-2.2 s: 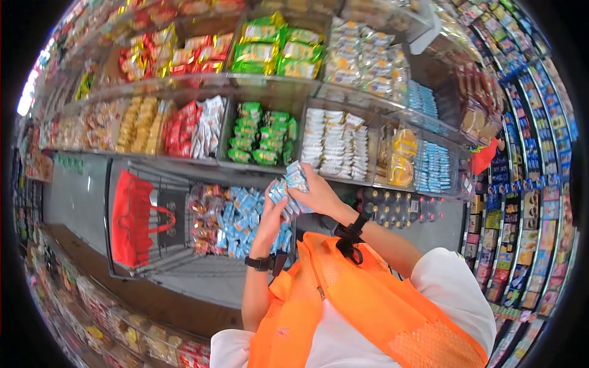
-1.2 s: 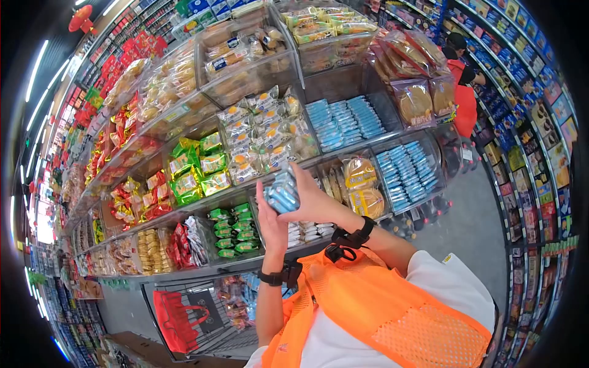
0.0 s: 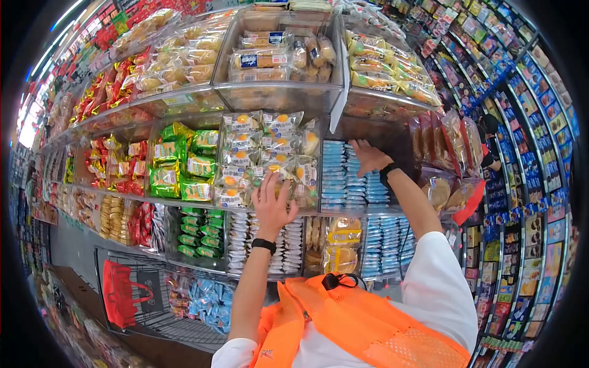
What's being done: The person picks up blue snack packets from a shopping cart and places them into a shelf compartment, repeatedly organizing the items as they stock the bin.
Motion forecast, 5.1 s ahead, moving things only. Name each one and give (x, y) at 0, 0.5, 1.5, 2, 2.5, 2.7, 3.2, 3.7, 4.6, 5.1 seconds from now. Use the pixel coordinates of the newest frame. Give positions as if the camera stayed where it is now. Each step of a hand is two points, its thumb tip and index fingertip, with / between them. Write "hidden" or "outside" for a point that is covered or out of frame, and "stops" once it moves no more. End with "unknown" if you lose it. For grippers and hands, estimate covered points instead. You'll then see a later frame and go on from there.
clear-wrapped yellow pastry packet: hidden hidden hidden hidden hidden hidden hidden (217, 261) (220, 200) hidden
left hand: (290, 199)/(286, 182) (290, 199)/(285, 184) (286, 204)/(281, 192) (289, 205)/(281, 193) (287, 205)/(282, 193) (287, 205)/(282, 193) (229, 252)/(221, 245) (217, 265)/(211, 259) (213, 309)/(205, 304) (229, 320)/(221, 313)
right hand: (361, 176)/(351, 142) (359, 171)/(374, 151) (364, 145)/(368, 146) (356, 165)/(374, 142) (360, 175)/(364, 143) (362, 173)/(359, 149) (364, 177)/(362, 157) (231, 249)/(224, 238) (222, 207)/(216, 195) (223, 303)/(215, 296)

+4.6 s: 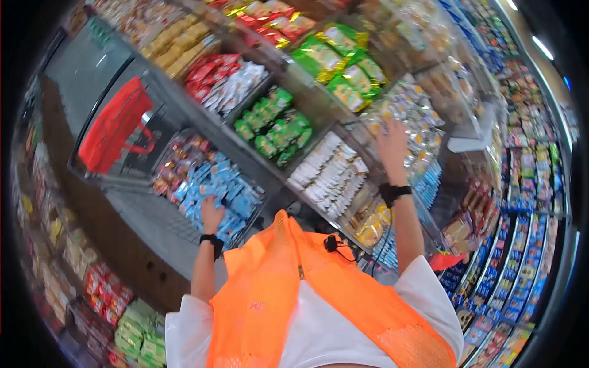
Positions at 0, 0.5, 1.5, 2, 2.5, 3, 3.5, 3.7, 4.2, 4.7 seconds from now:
bunch of blue snack packets: hidden hidden hidden hidden (213, 207) (201, 197) (207, 179) (216, 174) (227, 174) (274, 179)
left hand: (223, 207)/(217, 196) (227, 227)/(220, 214) (208, 205)/(196, 204) (214, 208)/(208, 197) (211, 217)/(199, 212) (198, 202)/(199, 198) (207, 194)/(210, 181) (220, 193)/(219, 180) (240, 189)/(233, 171) (254, 183)/(264, 162)
right hand: (377, 130)/(384, 119) (251, 207)/(245, 195) (226, 199)/(225, 181) (224, 190)/(218, 185) (239, 200)/(230, 198) (213, 208)/(207, 191) (209, 190)/(209, 170) (217, 180)/(224, 158) (240, 180)/(242, 155) (313, 171)/(300, 156)

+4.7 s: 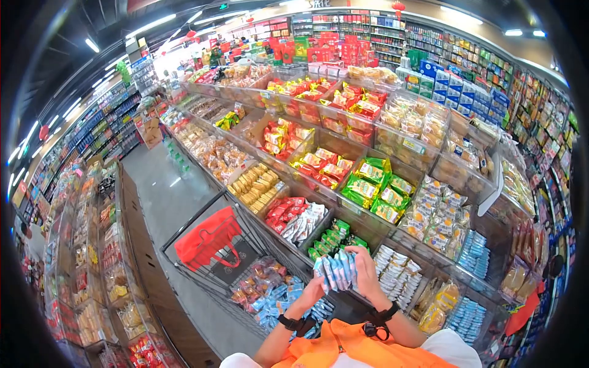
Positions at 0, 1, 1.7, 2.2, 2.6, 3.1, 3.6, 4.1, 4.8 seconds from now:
bunch of blue snack packets: (336, 270) (366, 274) (345, 285) (380, 277) (436, 263) (495, 247) (475, 257) hidden hidden
left hand: (323, 277)/(330, 266) (347, 275)/(368, 269) (313, 272)/(345, 269) (365, 278)/(379, 271) (422, 272)/(426, 256) (461, 261)/(461, 249) (427, 275)/(430, 269) (425, 283)/(428, 277) (418, 288)/(420, 286)
right hand: (357, 256)/(349, 251) (385, 256)/(386, 245) (354, 272)/(356, 252) (388, 272)/(403, 250) (435, 276)/(449, 250) (488, 254)/(500, 240) (469, 274)/(473, 247) (479, 257)/(486, 247) (475, 265)/(472, 265)

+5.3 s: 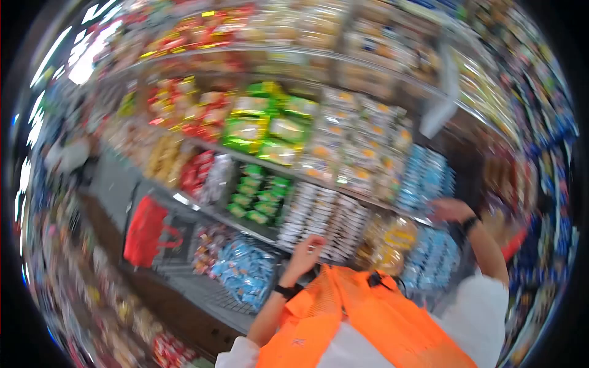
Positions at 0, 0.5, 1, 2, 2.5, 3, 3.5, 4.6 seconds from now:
bunch of blue snack packets: hidden hidden hidden hidden (228, 251) (230, 257) (222, 253) (248, 242)
bunch of blue snack packets: hidden hidden hidden hidden (214, 275) (225, 271) (220, 268) (241, 262)
left hand: (322, 246)/(323, 242) (291, 254)/(293, 249) (244, 287)/(232, 280) (238, 283)/(228, 281) (219, 276)/(211, 279) (228, 271)/(224, 273) (223, 266)/(219, 264) (247, 266)/(228, 251)
right hand: (432, 215)/(427, 210) (430, 197)/(441, 179) (246, 272)/(232, 270) (244, 254)/(234, 244) (230, 260)/(230, 248) (229, 265)/(232, 249) (222, 260)/(224, 248) (246, 254)/(250, 237)

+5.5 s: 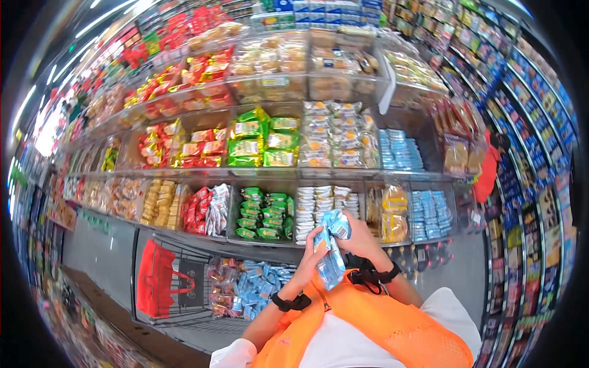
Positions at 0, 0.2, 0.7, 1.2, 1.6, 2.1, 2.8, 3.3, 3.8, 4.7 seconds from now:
bunch of blue snack packets: (338, 224) (359, 221) (390, 209) (391, 231) (387, 250) (384, 261) (384, 255) (405, 232) (426, 148) (411, 142)
bunch of blue snack packets: (329, 258) (344, 255) (368, 237) (367, 252) (358, 265) (352, 266) (355, 265) (366, 257) (361, 233) (376, 211)
left hand: (325, 248)/(322, 229) (344, 252)/(340, 226) (365, 238)/(366, 218) (369, 258)/(366, 224) (361, 273)/(360, 239) (362, 257)/(359, 246) (364, 266)/(362, 241) (373, 266)/(364, 229) (367, 232)/(358, 214) (380, 207)/(373, 198)
right hand: (335, 239)/(339, 214) (356, 237)/(360, 212) (384, 223)/(387, 204) (388, 246)/(388, 217) (384, 267)/(381, 236) (376, 274)/(372, 246) (379, 267)/(374, 251) (400, 229)/(394, 224) (428, 147)/(423, 144) (411, 136)/(410, 135)

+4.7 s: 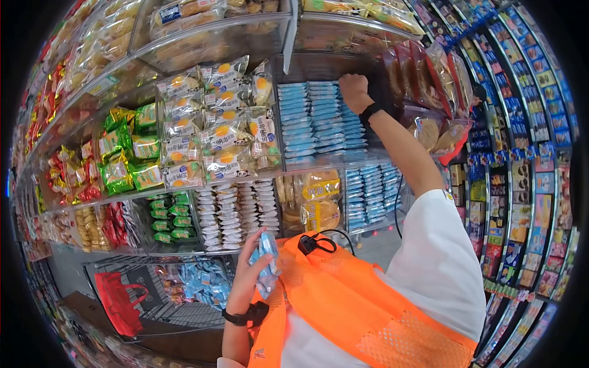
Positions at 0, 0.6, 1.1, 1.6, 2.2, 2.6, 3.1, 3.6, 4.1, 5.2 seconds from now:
bunch of blue snack packets: (266, 262) (257, 269) (253, 268) (258, 270) (269, 239) (284, 270) (281, 262) (270, 228) (314, 154) (351, 100)
left hand: (270, 258)/(266, 233) (261, 262)/(252, 238) (254, 262)/(246, 239) (258, 263)/(248, 240) (283, 243)/(242, 201) (292, 274)/(258, 233) (297, 268)/(264, 230) (294, 240)/(249, 211) (279, 247)/(255, 196) (259, 251)/(263, 240)
right hand: (349, 90)/(348, 88) (345, 92)/(343, 88) (355, 91)/(351, 87) (350, 87)/(349, 85) (264, 238)/(254, 205) (281, 266)/(268, 243) (276, 258)/(272, 244) (274, 261)/(272, 213) (309, 181)/(315, 141) (346, 110)/(347, 94)

